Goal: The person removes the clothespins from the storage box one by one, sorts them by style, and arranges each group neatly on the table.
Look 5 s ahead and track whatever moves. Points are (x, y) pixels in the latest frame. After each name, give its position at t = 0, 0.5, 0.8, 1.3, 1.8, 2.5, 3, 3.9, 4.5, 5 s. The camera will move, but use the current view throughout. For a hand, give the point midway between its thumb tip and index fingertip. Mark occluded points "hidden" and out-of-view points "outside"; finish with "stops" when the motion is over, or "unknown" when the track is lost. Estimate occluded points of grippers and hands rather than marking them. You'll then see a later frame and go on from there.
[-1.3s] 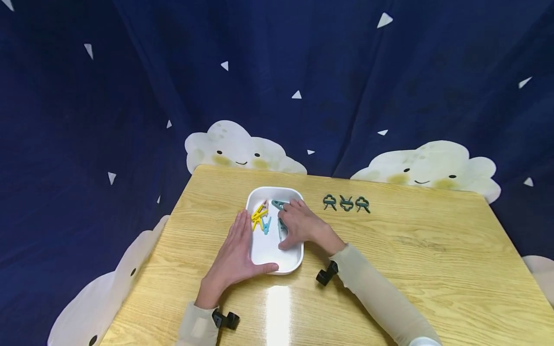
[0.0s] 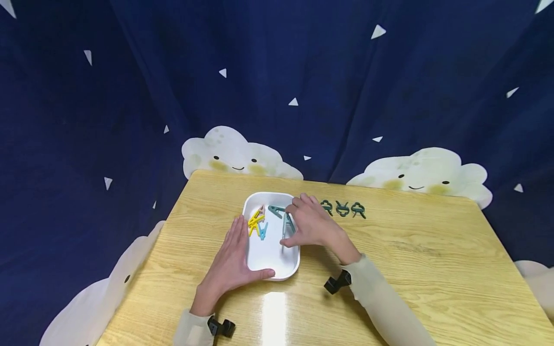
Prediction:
light blue clothespin: (287, 224) (300, 220) (307, 220) (318, 222) (324, 224) stops
right hand: (287, 229) (299, 227) (305, 226) (318, 226) (324, 229) (325, 230) (325, 229) (318, 222) (293, 222) (285, 221)

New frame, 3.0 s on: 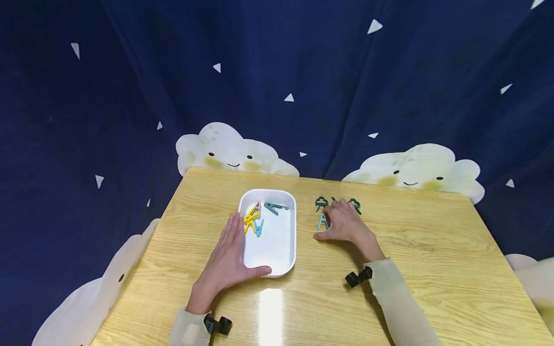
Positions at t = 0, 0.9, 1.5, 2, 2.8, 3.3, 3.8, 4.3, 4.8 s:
dark teal clothespin: (274, 207) (274, 207) (274, 207) (274, 207) (270, 208) (270, 216) (271, 224) (270, 228) (269, 231)
right hand: (322, 225) (314, 219) (289, 220) (281, 218) (281, 212) (282, 220) (279, 227) (280, 232) (280, 235)

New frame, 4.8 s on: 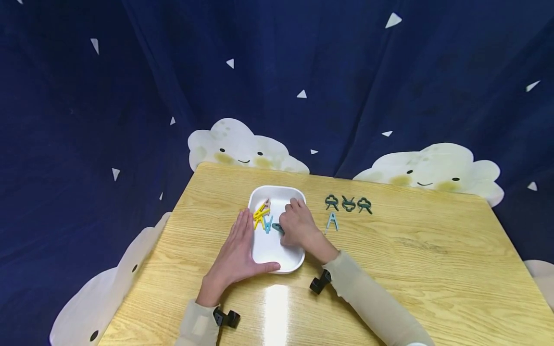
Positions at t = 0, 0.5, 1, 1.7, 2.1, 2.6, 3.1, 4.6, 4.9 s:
dark teal clothespin: (279, 228) (279, 228) (279, 230) (281, 223) (281, 222) (281, 222) (282, 222) (295, 211) (296, 210)
right hand: (289, 232) (290, 232) (288, 235) (287, 229) (282, 227) (282, 228) (284, 229) (295, 219) (297, 217)

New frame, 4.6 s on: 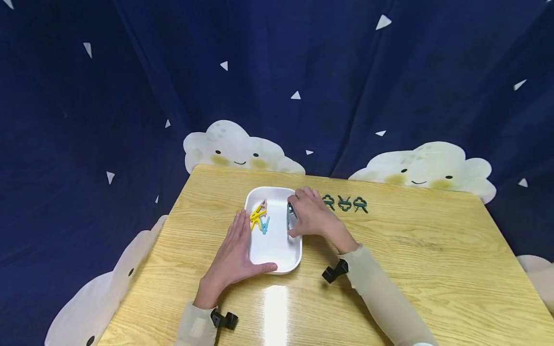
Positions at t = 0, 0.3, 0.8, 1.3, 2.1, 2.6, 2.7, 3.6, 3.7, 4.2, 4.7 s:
dark teal clothespin: (291, 211) (293, 210) (304, 208) (314, 210) (336, 215) (345, 220) stops
right hand: (291, 219) (293, 217) (304, 213) (315, 214) (336, 220) (345, 222) (346, 223) (345, 226) (346, 225) (345, 224) (332, 218)

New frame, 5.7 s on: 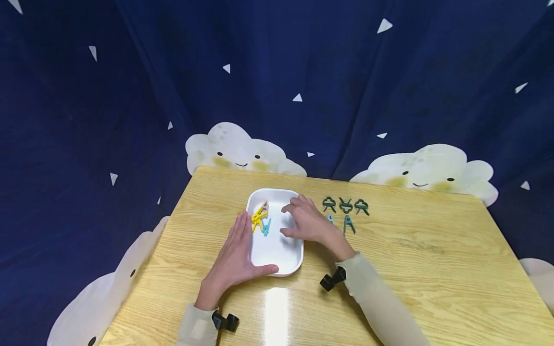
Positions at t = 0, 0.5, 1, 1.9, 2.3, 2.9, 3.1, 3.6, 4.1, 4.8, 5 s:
pale pink clothespin: (265, 209) (265, 209) (265, 209) (259, 210) (270, 210) (271, 209) (270, 208) (270, 210) (273, 208) (277, 211) (278, 212)
right hand: (284, 222) (275, 216) (271, 217) (268, 214) (282, 215) (285, 214) (284, 214) (285, 213) (287, 212) (291, 219) (292, 220)

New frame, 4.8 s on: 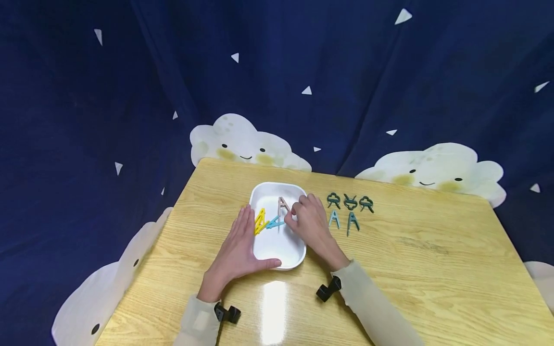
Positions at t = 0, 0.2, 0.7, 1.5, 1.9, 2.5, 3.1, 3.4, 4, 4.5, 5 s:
pale pink clothespin: (282, 207) (284, 207) (293, 208) (312, 207) (321, 210) (337, 215) (352, 220) (360, 221) (368, 222) stops
right hand: (296, 215) (297, 216) (306, 219) (323, 218) (333, 221) (350, 227) (365, 232) (371, 233) (382, 233) stops

